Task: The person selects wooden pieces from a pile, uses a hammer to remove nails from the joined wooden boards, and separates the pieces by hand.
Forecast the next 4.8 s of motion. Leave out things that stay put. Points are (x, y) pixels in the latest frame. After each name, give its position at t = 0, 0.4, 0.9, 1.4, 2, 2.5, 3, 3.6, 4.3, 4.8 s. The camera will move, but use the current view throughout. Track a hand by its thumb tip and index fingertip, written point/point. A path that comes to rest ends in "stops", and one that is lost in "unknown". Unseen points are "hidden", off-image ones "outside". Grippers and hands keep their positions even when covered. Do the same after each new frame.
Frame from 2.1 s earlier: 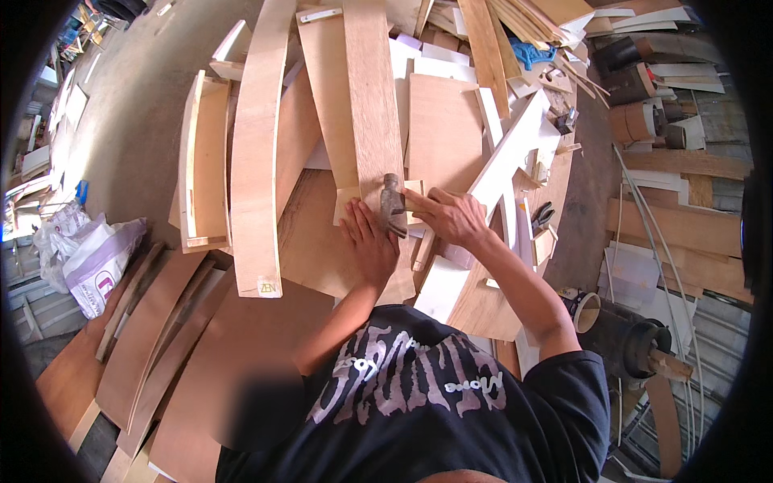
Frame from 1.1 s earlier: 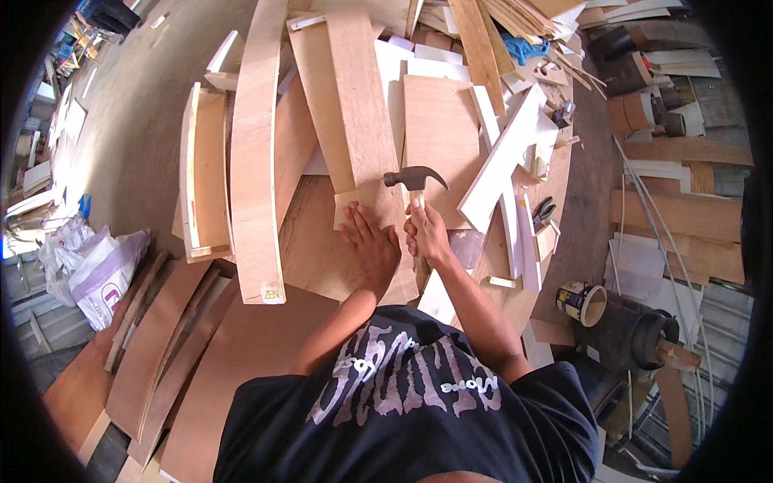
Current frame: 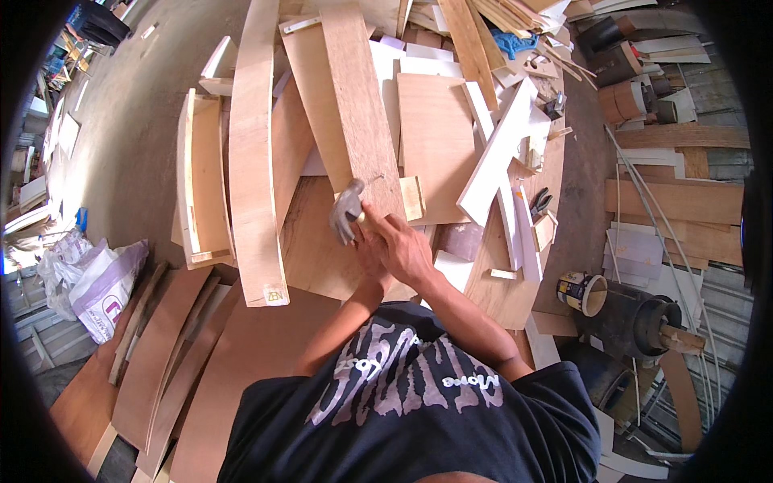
claw hammer with wooden handle: (360, 217) (356, 224) (377, 203) (420, 192) (430, 194) (423, 177) (400, 173) (389, 168) (392, 125) (415, 155)
right hand: (371, 235)/(369, 203) (366, 242)/(365, 207) (385, 219)/(386, 188) (432, 188)/(420, 203) (424, 199)/(422, 209) (409, 186)/(417, 185) (394, 185)/(408, 179) (380, 177)/(389, 175) (413, 65)/(414, 94) (445, 110)/(452, 143)

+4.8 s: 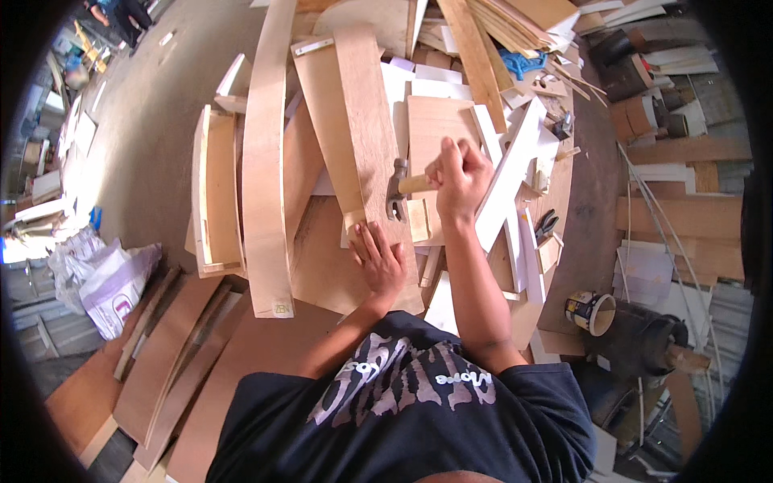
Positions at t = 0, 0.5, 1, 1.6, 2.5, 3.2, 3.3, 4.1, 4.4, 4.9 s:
claw hammer with wooden handle: (412, 185) (470, 298) (509, 321) (516, 321) (486, 308) (501, 313) stops
long wooden plank with attached cross block: (373, 141) (381, 168) (379, 178) (379, 178) (379, 178) (379, 178) (379, 178) (379, 178) (379, 178) (376, 166)
small metal nail: hidden hidden (454, 311) (481, 297) (494, 293) (525, 273) (527, 267) hidden hidden hidden
left hand: (400, 244)/(373, 222) (408, 280)/(398, 253) (451, 313)/(459, 291) (473, 296)/(475, 287) (483, 291)/(481, 284) (516, 271)/(521, 267) (518, 266)/(524, 261) (511, 251)/(514, 247) (482, 269)/(486, 260) (362, 265)/(355, 248)
right hand: (445, 138)/(451, 170) (523, 270)/(502, 290) (556, 307)/(536, 323) (528, 323)/(511, 329) (510, 311)/(511, 309) (519, 272)/(514, 266) (522, 265)/(517, 261) (533, 238)/(534, 230) (492, 271)/(496, 259) (373, 266)/(402, 228)

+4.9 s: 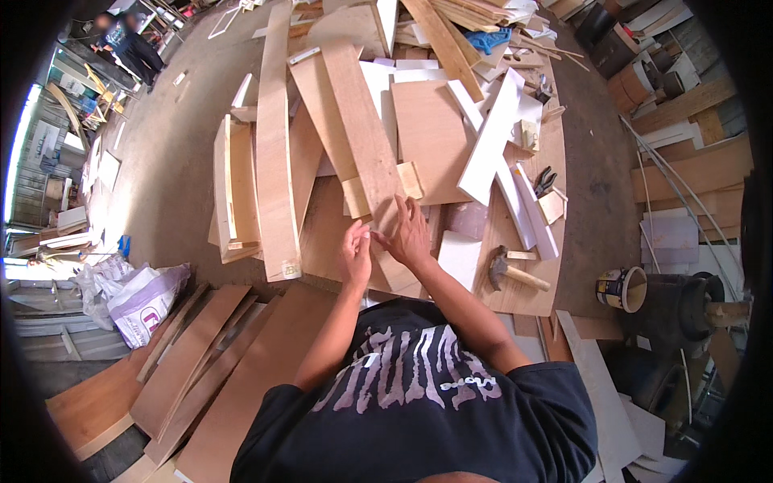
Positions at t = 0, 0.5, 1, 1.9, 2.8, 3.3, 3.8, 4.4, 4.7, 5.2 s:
long wooden plank with attached cross block: (367, 140) (361, 131) (364, 145) (352, 137) (355, 152) (351, 137) (307, 120) (289, 142) (291, 182) (294, 144)
left hand: (366, 231)/(360, 219) (356, 225)/(354, 214) (368, 219)/(359, 196) (358, 207)/(352, 175) (337, 203)/(336, 189) (316, 126)/(338, 119) (332, 159)/(324, 141) (291, 165)/(286, 148) (243, 164)/(256, 151) (247, 126)/(252, 107)
right hand: (378, 234)/(400, 194) (380, 226)/(397, 188) (429, 218)/(401, 208) (387, 207)/(384, 186) (382, 252)/(390, 217) (403, 283)/(408, 248) (440, 223)/(472, 196) (426, 207)/(433, 198) (399, 235)/(403, 222) (396, 219)/(396, 212)

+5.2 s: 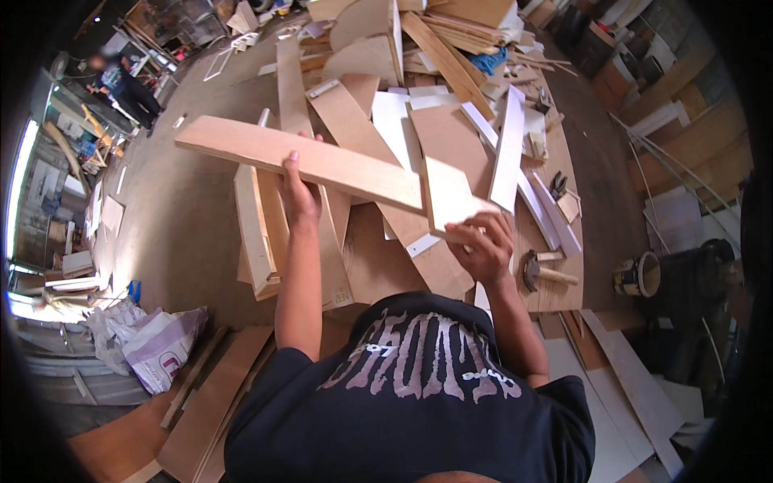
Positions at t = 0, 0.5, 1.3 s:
long wooden plank with attached cross block: (341, 171) (316, 197) (304, 237)
left hand: (292, 154)/(289, 137) (251, 198)/(258, 168) (243, 234)/(238, 215)
right hand: (449, 234)/(452, 227) (430, 250)/(459, 203) (433, 266)/(427, 240)

